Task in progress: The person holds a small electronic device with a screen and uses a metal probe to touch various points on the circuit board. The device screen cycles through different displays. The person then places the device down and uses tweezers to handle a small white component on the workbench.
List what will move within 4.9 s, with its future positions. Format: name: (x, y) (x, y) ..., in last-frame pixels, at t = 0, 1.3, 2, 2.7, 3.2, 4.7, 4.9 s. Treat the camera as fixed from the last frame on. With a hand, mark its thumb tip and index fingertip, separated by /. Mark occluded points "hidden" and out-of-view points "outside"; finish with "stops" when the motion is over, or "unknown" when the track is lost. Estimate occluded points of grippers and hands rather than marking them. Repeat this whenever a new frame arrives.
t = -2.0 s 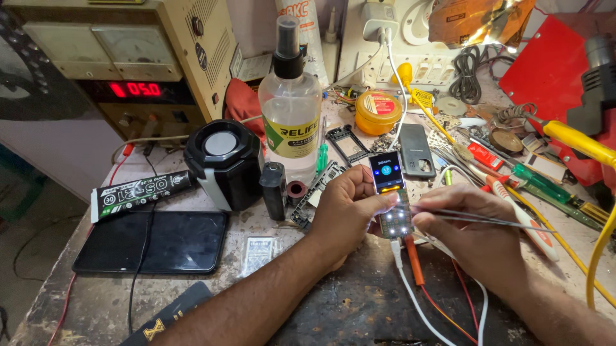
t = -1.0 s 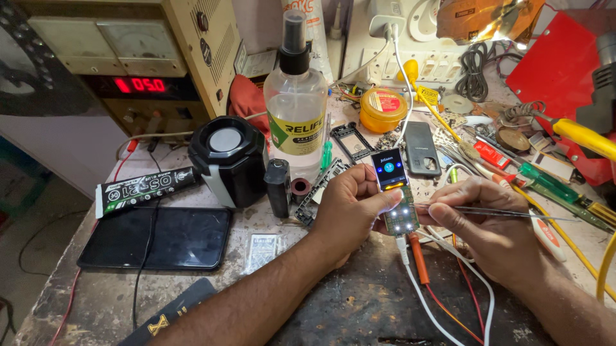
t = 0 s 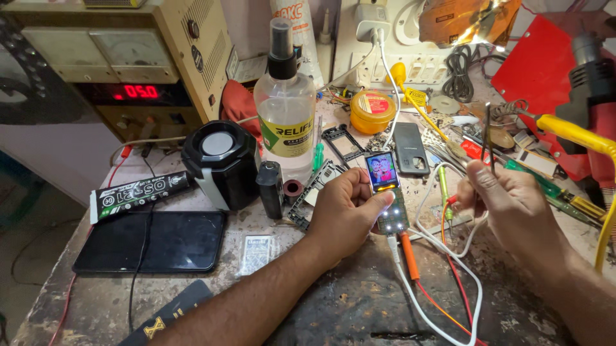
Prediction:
phone circuit board with screen: (387, 193) (384, 179) (378, 175) (375, 176) (374, 176) (369, 190) (367, 190)
dark metal tweezers: (487, 149) (487, 201) stops
white charging cable: (424, 312) (436, 317) (447, 313) (420, 250) (429, 241) (393, 113) (385, 121)
left hand: (389, 197)/(380, 196) (385, 183)/(379, 168) (379, 177)/(369, 159) (387, 187)/(371, 162) (391, 186)/(372, 163) (397, 197)/(381, 195) (397, 196)/(383, 196)
right hand: (471, 161)/(458, 188) (403, 236)/(393, 240) (395, 236)/(400, 220) (393, 224)/(401, 220) (403, 225)/(410, 218) (423, 101)/(414, 103) (397, 123)/(395, 116)

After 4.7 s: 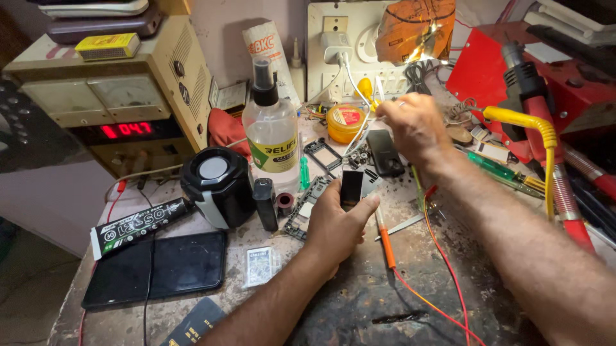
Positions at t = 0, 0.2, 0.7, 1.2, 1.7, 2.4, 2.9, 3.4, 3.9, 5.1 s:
phone circuit board with screen: (351, 194) (350, 194) (347, 188) (341, 186) (342, 190) (334, 182) (367, 211) (350, 207) (359, 216) (381, 228)
white charging cable: (364, 125) (357, 133) (341, 124) (350, 126) stops
orange test probe: (386, 244) (386, 244) (386, 244) (386, 244) (443, 195) (464, 210) stops
red phone battery: hidden hidden hidden (362, 219) (362, 219) (381, 235) (409, 235) stops
left hand: (376, 197)/(363, 198) (376, 196)/(364, 199) (373, 189)/(361, 191) (356, 184)/(361, 183) (362, 186)/(360, 191) (337, 174)/(363, 182) (355, 178)/(387, 205) (328, 169)/(376, 181) (337, 175)/(366, 178) (387, 235)/(360, 192)
right hand: (388, 113)/(381, 115) (368, 133)/(366, 128) (348, 164)/(333, 154) (387, 186)/(385, 181) (445, 226)/(453, 214) (376, 264)/(381, 228) (392, 199)/(386, 170) (391, 204)/(393, 195) (383, 229)/(373, 213) (400, 255)/(398, 208)

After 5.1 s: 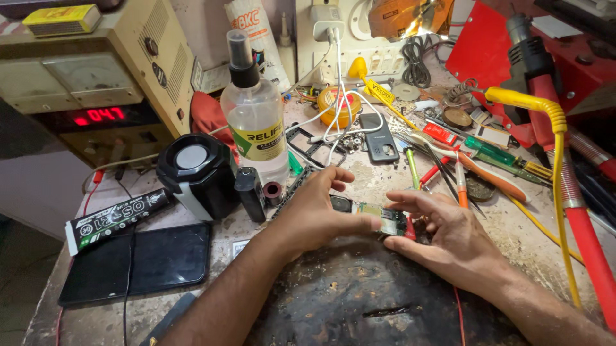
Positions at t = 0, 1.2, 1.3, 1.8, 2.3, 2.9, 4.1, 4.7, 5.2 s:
phone circuit board with screen: (371, 215) (365, 204) (367, 202) (366, 208) (362, 196) (370, 195) (357, 195) stops
red phone battery: (409, 229) (406, 220) (419, 236) (438, 244) (438, 244) (438, 244) (438, 244) (437, 220) (432, 212)
flat silver scalpel: (378, 224) (378, 224) (378, 224) (378, 224) (378, 224) (378, 224) (452, 194) (450, 178) (434, 209)
lime green precision screwdriver: (413, 169) (413, 169) (413, 169) (405, 157) (399, 157) hidden (406, 175) stops
left hand: (376, 224)/(348, 178) (363, 225)/(350, 190) (364, 223)/(350, 191) (368, 232)/(342, 208) (363, 193)/(347, 165) (368, 201)/(365, 192) (367, 231)/(376, 224) (363, 223)/(365, 217) (371, 249)/(364, 235)
right hand: (391, 244)/(388, 193) (412, 247)/(406, 193) (430, 257)/(422, 201) (405, 203)/(415, 183) (410, 183)/(408, 167) (411, 190)/(411, 176) (463, 218)/(458, 206) (455, 208)/(456, 195) (421, 231)/(418, 225)

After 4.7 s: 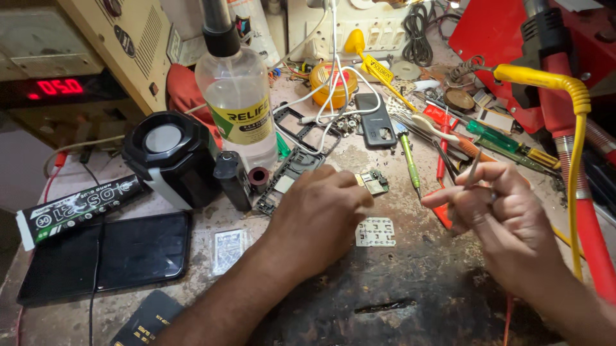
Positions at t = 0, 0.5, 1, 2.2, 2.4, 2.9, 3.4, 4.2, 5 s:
red phone battery: (443, 212) (438, 203) (434, 194) stops
flat silver scalpel: (475, 170) (449, 204) (449, 239) (435, 218) (434, 222) (426, 231) (430, 220) stops
white keypad dome sheet: (375, 232) (377, 230) (386, 237) (381, 226) (386, 232) (380, 219) (378, 217) stops
left hand: (361, 215)/(364, 208) (369, 242)/(361, 226) (379, 245)/(375, 242) (381, 235)/(367, 222) (385, 236)/(373, 223) (386, 238)/(370, 233) (386, 239)/(369, 235) (382, 239)/(373, 232) (386, 237)/(375, 232)
right hand: (462, 199)/(464, 185) (423, 222)/(420, 215) (422, 245)/(425, 235) (408, 222)/(406, 209) (405, 227)/(405, 212) (407, 231)/(411, 219) (409, 229)/(409, 220) (401, 230)/(404, 226) (402, 226)/(404, 222)

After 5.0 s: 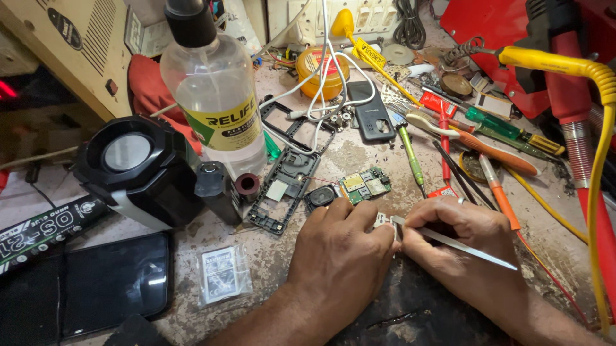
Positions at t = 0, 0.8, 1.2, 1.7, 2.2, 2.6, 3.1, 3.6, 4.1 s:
flat silver scalpel: (454, 243) (451, 238) (463, 218) (422, 173) (414, 173) (426, 175) (423, 178) (421, 174) (427, 173)
right hand: (408, 232)/(410, 228) (408, 228)/(409, 225) (421, 218)/(423, 202) (407, 207)/(402, 191) (397, 207)/(398, 192) (402, 204)/(399, 196) (399, 207)/(396, 196) (404, 207)/(400, 197) (403, 205)/(398, 191)

